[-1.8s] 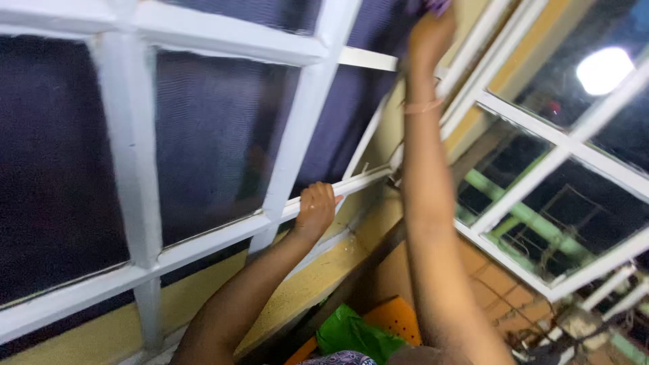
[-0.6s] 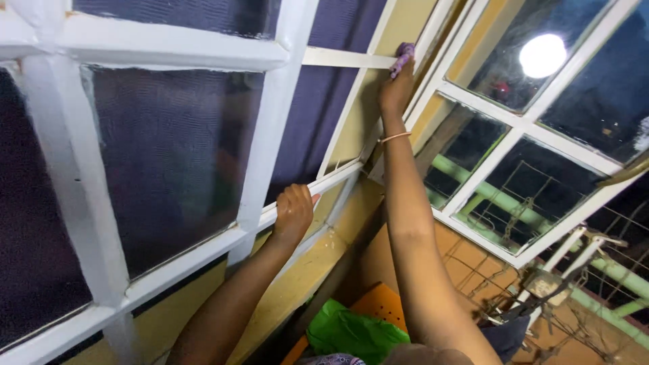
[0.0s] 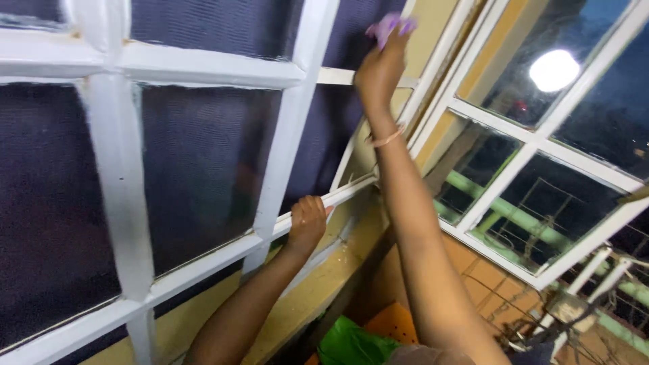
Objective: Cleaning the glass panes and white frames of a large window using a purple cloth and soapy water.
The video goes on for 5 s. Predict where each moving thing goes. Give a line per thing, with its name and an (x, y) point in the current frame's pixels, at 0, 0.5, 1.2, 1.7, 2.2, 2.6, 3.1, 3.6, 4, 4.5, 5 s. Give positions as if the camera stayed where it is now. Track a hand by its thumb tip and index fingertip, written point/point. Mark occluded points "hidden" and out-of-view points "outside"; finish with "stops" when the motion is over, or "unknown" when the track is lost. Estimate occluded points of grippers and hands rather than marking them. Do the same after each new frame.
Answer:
purple patterned cloth: (389, 28) (373, 34) (331, 47) outside outside (266, 97) (283, 92) outside (272, 165) (332, 17) (278, 159)
left hand: (331, 206)/(312, 209) (329, 207)/(308, 211) (329, 203)/(311, 203) (330, 197)/(309, 197) (320, 197)/(302, 195) (310, 197)/(302, 189) (318, 199)/(307, 190) (319, 198)/(307, 197) (322, 198)/(313, 198) (325, 198)/(314, 193) (331, 205)/(315, 198)

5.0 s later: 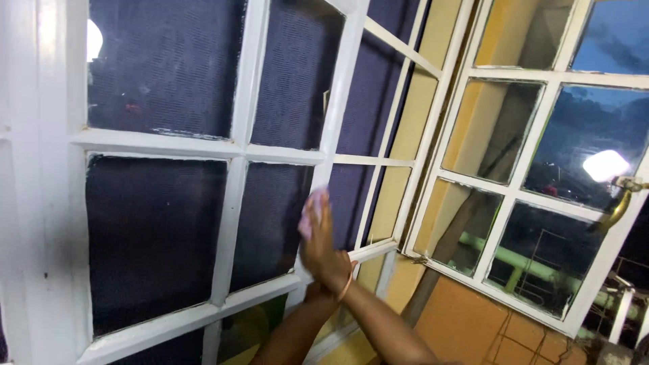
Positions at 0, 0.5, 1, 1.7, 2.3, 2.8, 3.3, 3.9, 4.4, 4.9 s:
purple patterned cloth: (312, 212) (340, 136) (341, 119) (378, 165) (375, 231) (468, 173) (531, 138) outside (615, 283) (622, 311)
white-framed hinged window sash with brass handle: (533, 137) (533, 137) (533, 137) (533, 137) (533, 137) (533, 137) (533, 137) (533, 137) (563, 145) (592, 153)
left hand: (357, 265)/(343, 260) (359, 265)/(343, 262) (360, 262)/(345, 260) (363, 266)/(350, 259) (364, 264)/(349, 261) (362, 263)/(347, 260) (365, 262)/(349, 262) (363, 261)/(346, 261) (366, 264)/(351, 263) (474, 333)/(464, 337)
right hand: (309, 219)/(319, 193) (331, 145)/(335, 119) (337, 132)/(340, 102) (381, 173)/(381, 150) (379, 217)/(379, 207) (470, 180)/(470, 169) (535, 161)/(527, 140) outside (607, 250)/(616, 256) (606, 267)/(625, 270)

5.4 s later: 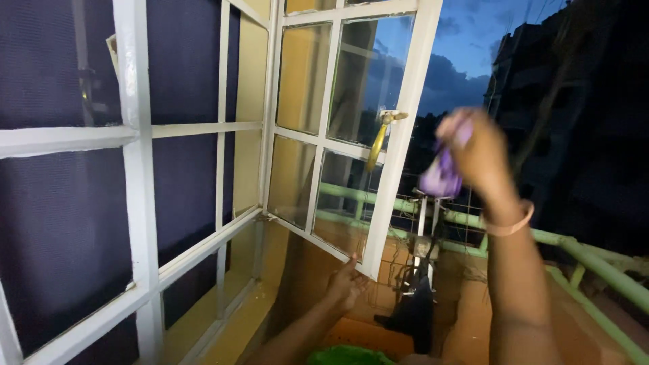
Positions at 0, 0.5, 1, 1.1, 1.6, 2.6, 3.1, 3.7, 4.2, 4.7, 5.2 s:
purple patterned cloth: (444, 167) (411, 61) (408, 65) (409, 48) (410, 62) (413, 90) outside outside (402, 45) (399, 118) (380, 162)
white-framed hinged window sash with brass handle: (330, 86) (321, 80) (315, 83) (313, 82) (316, 88) (313, 74) (311, 72) (302, 75) (306, 84) (314, 102) (311, 124)
right hand: (455, 126)/(454, 123) (397, 83)/(428, 37) (401, 74)/(412, 63) (404, 53)/(413, 50) outside (415, 112)/(415, 72) outside (411, 1)/outside (410, 63)/(399, 45) (388, 131)/(394, 108) (378, 169)/(380, 153)

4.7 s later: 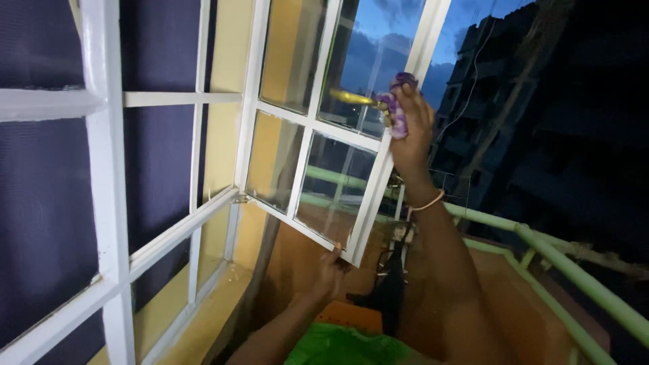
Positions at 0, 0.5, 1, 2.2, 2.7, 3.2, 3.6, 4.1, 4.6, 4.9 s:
purple patterned cloth: (398, 105) (374, 149) (396, 136) (368, 212) (352, 287) (363, 208) (394, 112) (374, 178) (349, 264) (347, 268)
white-framed hinged window sash with brass handle: (319, 81) (315, 104) (314, 130) (316, 152) (315, 159) (309, 160) (305, 160) (310, 177) (312, 178) (319, 180)
left hand: (336, 245)/(348, 249) (337, 247)/(349, 253) (338, 250)/(347, 257) (337, 255)/(345, 259) (336, 256)/(343, 259) (336, 262)/(340, 267) (332, 262)/(337, 267) (332, 264)/(339, 270) (308, 254)/(321, 258) (302, 254)/(321, 257)
right hand: (384, 118)/(394, 94) (372, 156)/(375, 139) (387, 138)/(386, 133) (376, 215)/(379, 200) (361, 272)/(357, 265) (374, 207)/(378, 203) (403, 113)/(406, 107) (384, 180)/(385, 172) (350, 268)/(361, 256) (345, 278)/(346, 266)

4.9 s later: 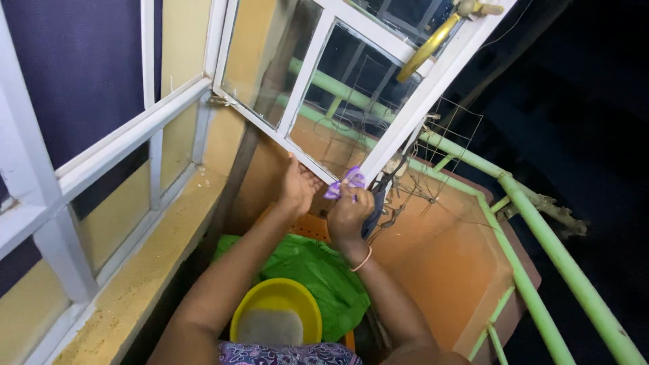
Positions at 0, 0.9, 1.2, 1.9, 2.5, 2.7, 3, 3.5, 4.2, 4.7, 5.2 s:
purple patterned cloth: (346, 185) (328, 170) (356, 177) (385, 162) (321, 207) (275, 237) (237, 251) (127, 270) (78, 274) (58, 258) (52, 259)
white-framed hinged window sash with brass handle: (324, 61) (320, 64) (313, 59) (320, 51) (283, 54) (247, 68) (229, 92) (150, 73) (107, 38) (90, 6) (83, 3)
left hand: (288, 156)/(310, 161) (283, 152)/(315, 159) (302, 155)/(310, 160) (302, 156)/(307, 161) (259, 170)/(262, 177) (227, 183)/(216, 168) (208, 193)/(180, 162) (136, 173)/(21, 107) (15, 44)/outside outside outside
right hand: (341, 195)/(345, 182) (327, 185)/(327, 174) (356, 183)/(359, 171) (370, 163)/(387, 155) (310, 211)/(330, 197) (273, 237)/(284, 224) (230, 252)/(241, 236) (141, 260)/(131, 238) (71, 255)/(47, 234) (74, 255)/(54, 245) (75, 255)/(48, 243)

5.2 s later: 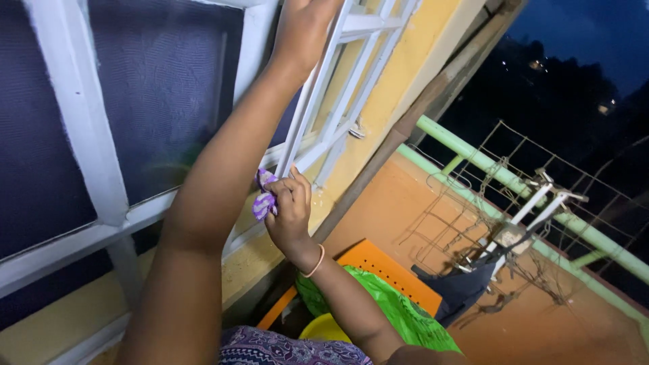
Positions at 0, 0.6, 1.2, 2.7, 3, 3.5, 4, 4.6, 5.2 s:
purple patterned cloth: (265, 196) (253, 190) (265, 185) (354, 77) (317, 68) (323, 110) (325, 121) (305, 162) (283, 179)
white-framed hinged window sash with brass handle: (350, 66) (368, 34) (389, 48) (384, 48) (387, 50) (384, 44) (372, 71) stops
left hand: outside/(348, 2) outside (318, 54)/(317, 31) (329, 53)/outside (325, 55)/(323, 4) (322, 57)/(312, 12) (326, 60)/(313, 22) (323, 61)/(309, 26) (320, 60)/(308, 29)
right hand: (271, 200)/(270, 185) (260, 189)/(258, 173) (272, 189)/(272, 175) (351, 91)/(362, 68) (318, 104)/(320, 83) (329, 121)/(328, 103) (325, 136)/(329, 113) (303, 175)/(317, 156) (288, 187)/(294, 168)

